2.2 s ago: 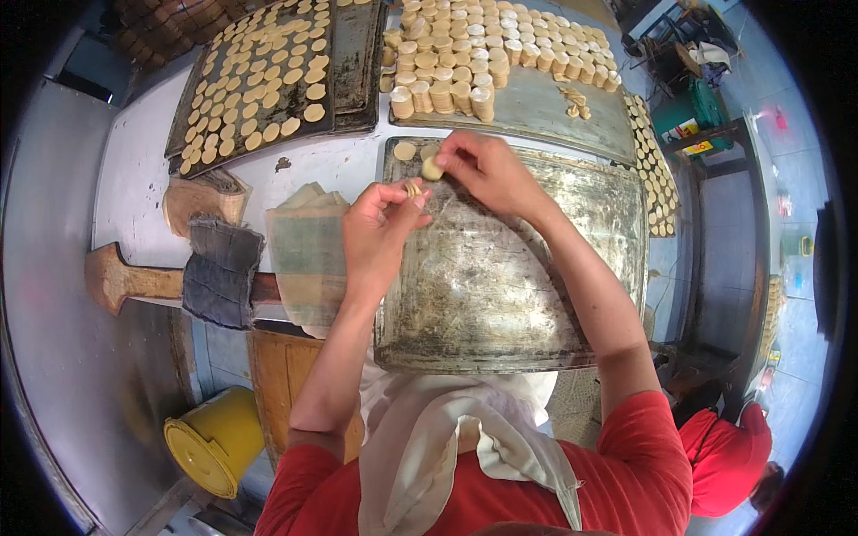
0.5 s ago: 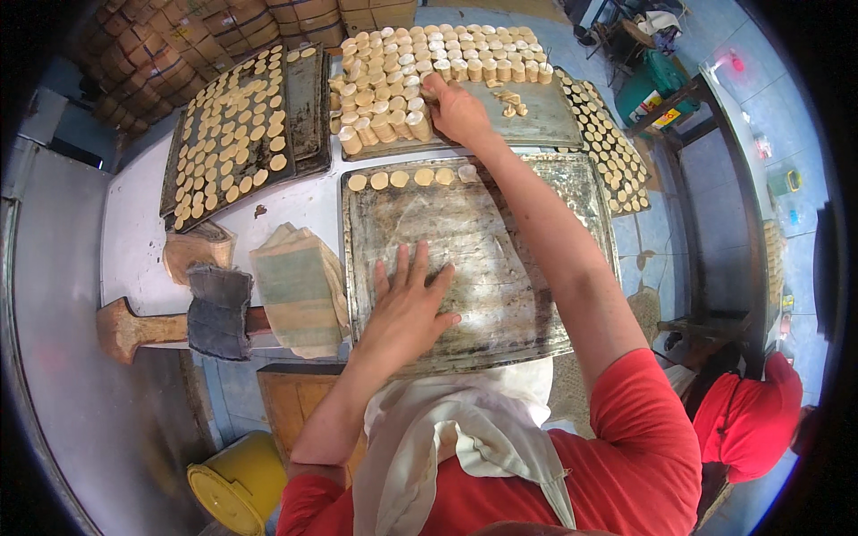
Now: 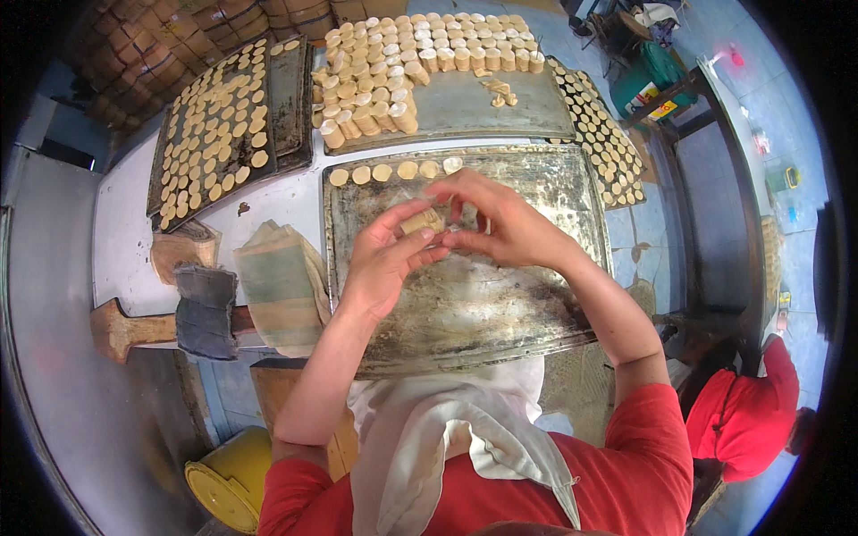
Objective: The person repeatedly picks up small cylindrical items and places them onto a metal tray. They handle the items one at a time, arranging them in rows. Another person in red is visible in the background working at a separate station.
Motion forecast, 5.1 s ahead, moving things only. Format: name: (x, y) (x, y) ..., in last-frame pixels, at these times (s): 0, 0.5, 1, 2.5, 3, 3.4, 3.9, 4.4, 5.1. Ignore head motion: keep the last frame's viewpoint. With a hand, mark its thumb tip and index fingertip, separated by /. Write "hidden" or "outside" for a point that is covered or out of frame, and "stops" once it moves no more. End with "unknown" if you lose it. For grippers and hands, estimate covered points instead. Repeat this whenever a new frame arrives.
stack of dough discs: (422, 224) (432, 207) (458, 190) (521, 192) (550, 191) (496, 215) (334, 246) (340, 228) (386, 218)
round dough disc: hidden hidden hidden hidden hidden (519, 208) (339, 213) (342, 200) (342, 200)
left hand: (430, 230)/(429, 201) (435, 213)/(432, 190) (470, 195)/(463, 174) (522, 200)/(518, 179) (551, 200)/(549, 177) (501, 223)/(505, 196) (347, 251)/(341, 228) (354, 231)/(350, 211) (397, 225)/(396, 203)
right hand: (443, 231)/(435, 201) (458, 192)/(456, 193) (502, 161)/(511, 164) (547, 167)/(553, 166) (559, 188)/(559, 189) (522, 200)/(521, 205) (351, 209)/(357, 205) (367, 213)/(375, 212) (407, 220)/(412, 221)

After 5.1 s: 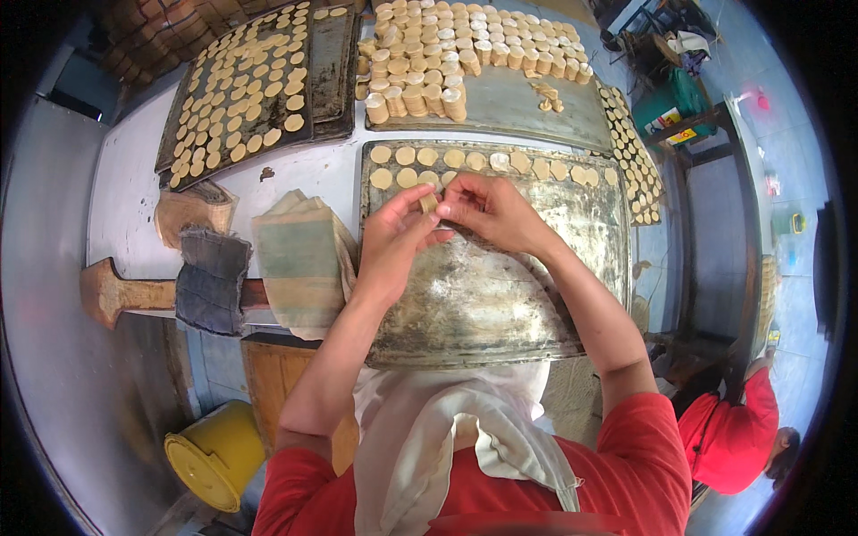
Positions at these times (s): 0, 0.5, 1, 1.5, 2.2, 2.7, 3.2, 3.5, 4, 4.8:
stack of dough discs: (429, 204) (446, 206) (476, 205) (511, 211) (528, 213) (549, 211) hidden hidden hidden hidden
stack of dough discs: (471, 63) (471, 63) (471, 63) (471, 63) (471, 63) (471, 63) (471, 63) (466, 62) (423, 219) (334, 252)
left hand: (437, 212)/(435, 190) (454, 213)/(450, 189) (485, 212)/(481, 197) (515, 217)/(510, 218) (527, 215)/(525, 219) (547, 214)/(551, 212) (548, 266)/(556, 246) (492, 285)/(506, 263) (415, 248)/(415, 221) (349, 250)/(344, 226)
right hand: (447, 208)/(450, 211) (466, 198)/(475, 200) (502, 196)/(501, 199) (525, 181)/(533, 184) (547, 192)/(554, 191) (565, 212)/(562, 211) (558, 146)/(570, 133) (464, 83)/(457, 52) (440, 229)/(422, 198) (393, 207)/(395, 205)

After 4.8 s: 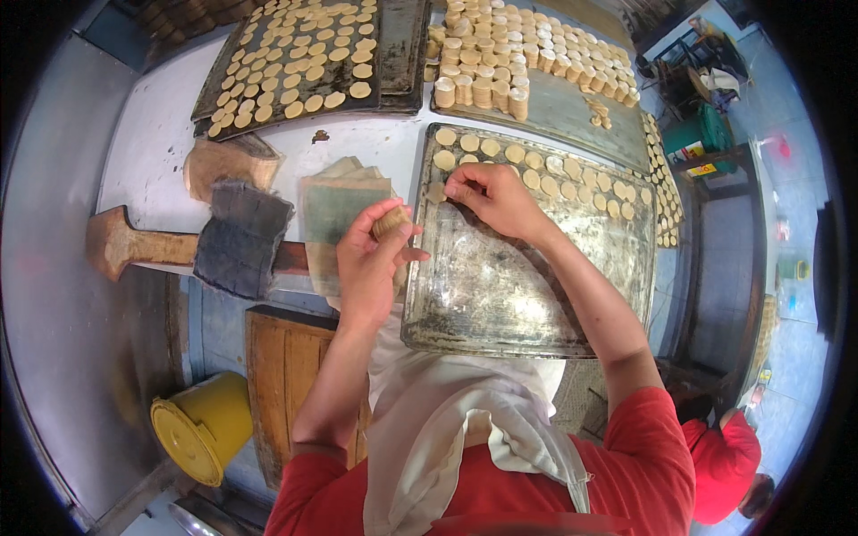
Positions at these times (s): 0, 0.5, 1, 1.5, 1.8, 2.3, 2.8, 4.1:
stack of dough discs: (391, 224) (400, 228) (421, 228) (440, 222) (456, 224) (493, 228) (518, 232) (580, 242)
left hand: (404, 224)/(401, 201) (416, 218)/(417, 212) (428, 226)/(434, 217) (452, 230)/(450, 200) (467, 229)/(463, 201) (499, 234)/(495, 207) (523, 239)/(520, 217) (577, 247)/(574, 228)
right hand: (448, 190)/(449, 189) (442, 198)/(443, 198) (445, 224)/(451, 214) (468, 223)/(469, 219) (491, 215)/(498, 211) (516, 218)/(519, 218) (537, 232)/(534, 230) (588, 239)/(585, 237)

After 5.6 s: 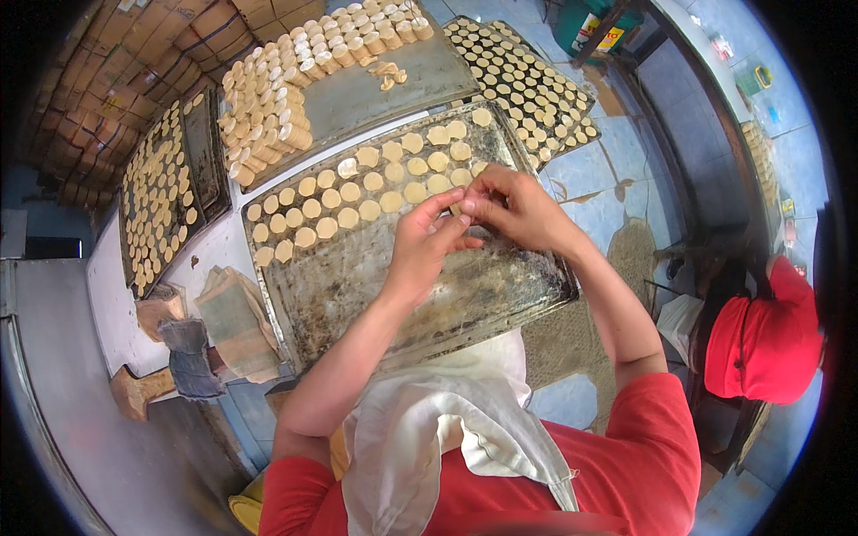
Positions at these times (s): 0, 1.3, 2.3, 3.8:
stack of dough discs: (456, 210) (420, 219) (281, 314) hidden
left hand: (467, 211)/(466, 191) (421, 227)/(420, 230) (282, 321)/(286, 320) (330, 309)/(342, 289)
right hand: (477, 198)/(482, 193) (499, 131)/(507, 132) (301, 267)/(305, 260) (317, 147)/(306, 118)

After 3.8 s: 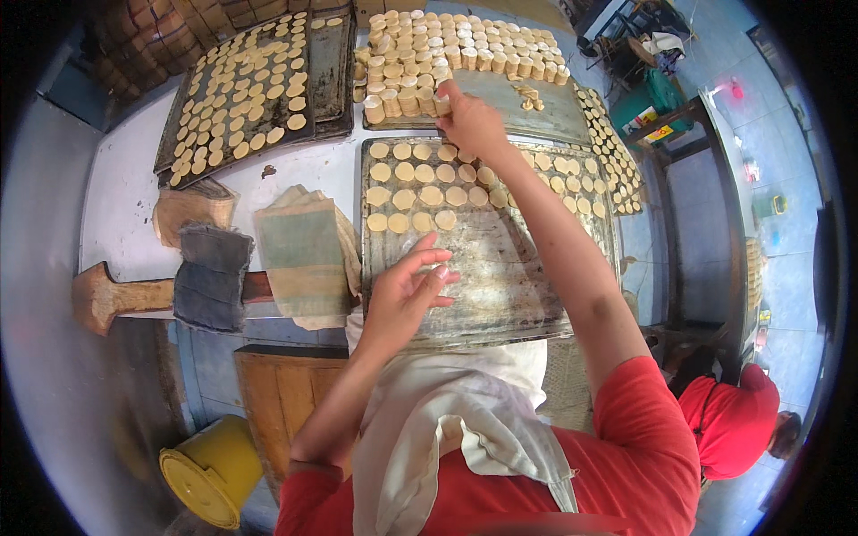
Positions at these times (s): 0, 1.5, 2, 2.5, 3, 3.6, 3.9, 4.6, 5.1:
stack of dough discs: (442, 103) (459, 250) (482, 249) (486, 264) (516, 255) (527, 253) (544, 252) (570, 255) (590, 253)
left hand: (443, 270)/(450, 256) (472, 256)/(468, 227) (494, 257)/(491, 234) (488, 258)/(489, 257) (526, 261)/(523, 240) (533, 260)/(531, 238) (549, 260)/(546, 240) (575, 264)/(571, 243) (592, 262)/(591, 255)
right hand: (442, 124)/(445, 95) (488, 232)/(491, 234) (506, 253)/(502, 248) (512, 249)/(511, 247) (548, 229)/(551, 226) (558, 234)/(559, 234) (567, 236)/(568, 237) (586, 258)/(583, 260) (606, 261)/(599, 258)

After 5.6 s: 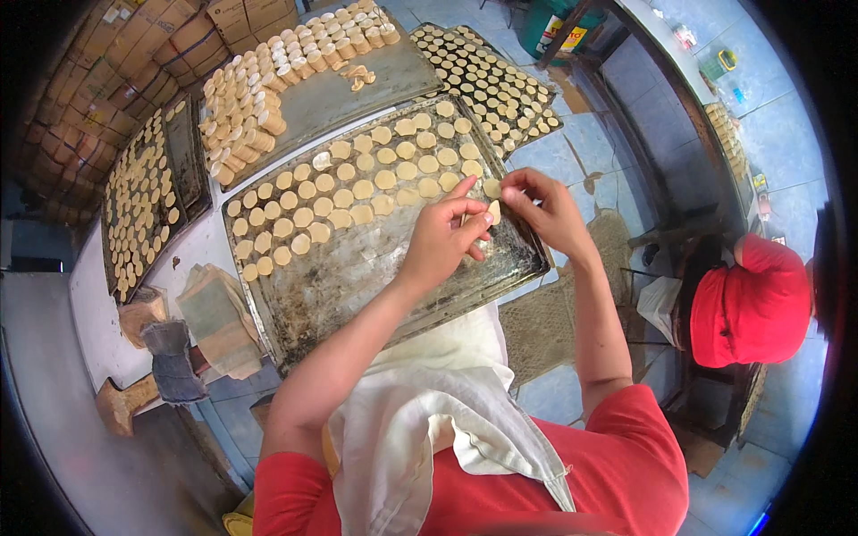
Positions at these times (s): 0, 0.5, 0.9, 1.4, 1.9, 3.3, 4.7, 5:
stack of dough discs: (480, 218) (400, 254) (345, 290) (268, 320) (268, 314) (300, 300) (336, 279) (352, 276)
left hand: (490, 215)/(495, 216) (406, 262)/(403, 232) (351, 303)/(349, 272) (274, 328)/(264, 305) (275, 322)/(266, 298) (304, 305)/(302, 306) (336, 287)/(340, 289) (350, 279)/(357, 276)
right hand: (501, 195)/(505, 197) (464, 199)/(476, 197) (359, 283)/(365, 281) (270, 287)/(279, 281) (293, 269)/(299, 263) (311, 290)/(314, 286) (371, 239)/(379, 234) (375, 238)/(388, 234)

